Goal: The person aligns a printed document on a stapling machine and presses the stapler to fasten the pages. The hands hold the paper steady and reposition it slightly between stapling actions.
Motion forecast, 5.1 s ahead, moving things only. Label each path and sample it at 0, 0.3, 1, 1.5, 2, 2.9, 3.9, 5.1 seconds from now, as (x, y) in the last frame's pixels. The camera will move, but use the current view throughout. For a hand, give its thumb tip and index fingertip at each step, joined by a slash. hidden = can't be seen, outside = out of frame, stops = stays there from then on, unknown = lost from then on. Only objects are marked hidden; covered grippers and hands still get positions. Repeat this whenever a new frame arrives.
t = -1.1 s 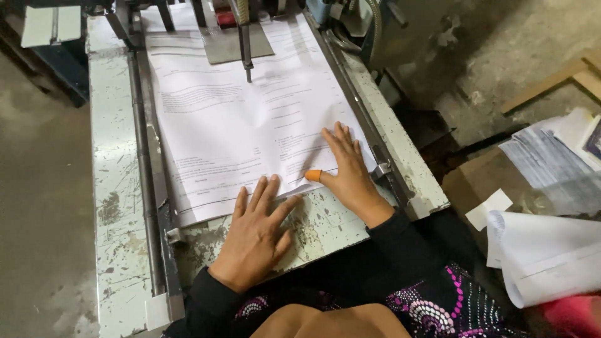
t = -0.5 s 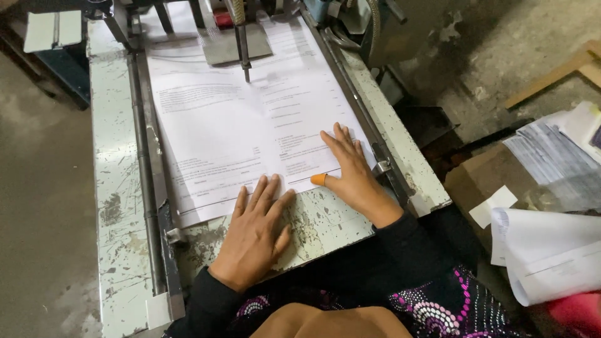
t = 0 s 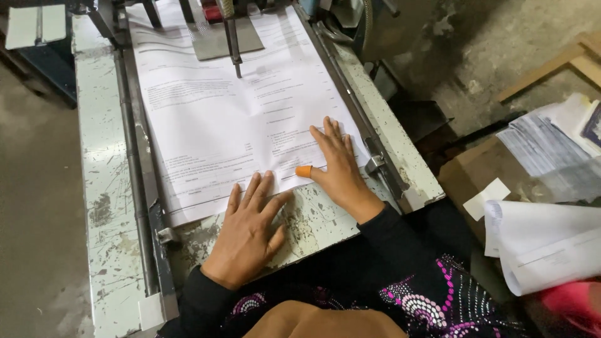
right hand: (298, 170)/(311, 126) (302, 176)/(313, 125) (292, 171)/(312, 120) (291, 167)/(293, 127) (299, 176)/(312, 123) (299, 169)/(312, 124) stops

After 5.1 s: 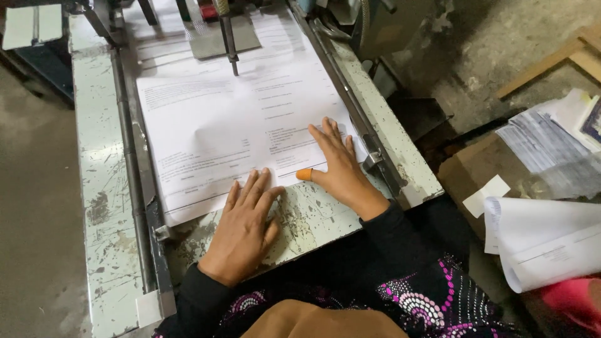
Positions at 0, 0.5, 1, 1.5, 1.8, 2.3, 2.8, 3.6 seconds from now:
right hand: (298, 175)/(310, 125) (290, 171)/(307, 127) (287, 170)/(307, 125) (285, 168)/(306, 120) (284, 167)/(306, 119) (290, 169)/(296, 127) (290, 168)/(290, 130) (289, 169)/(291, 130)

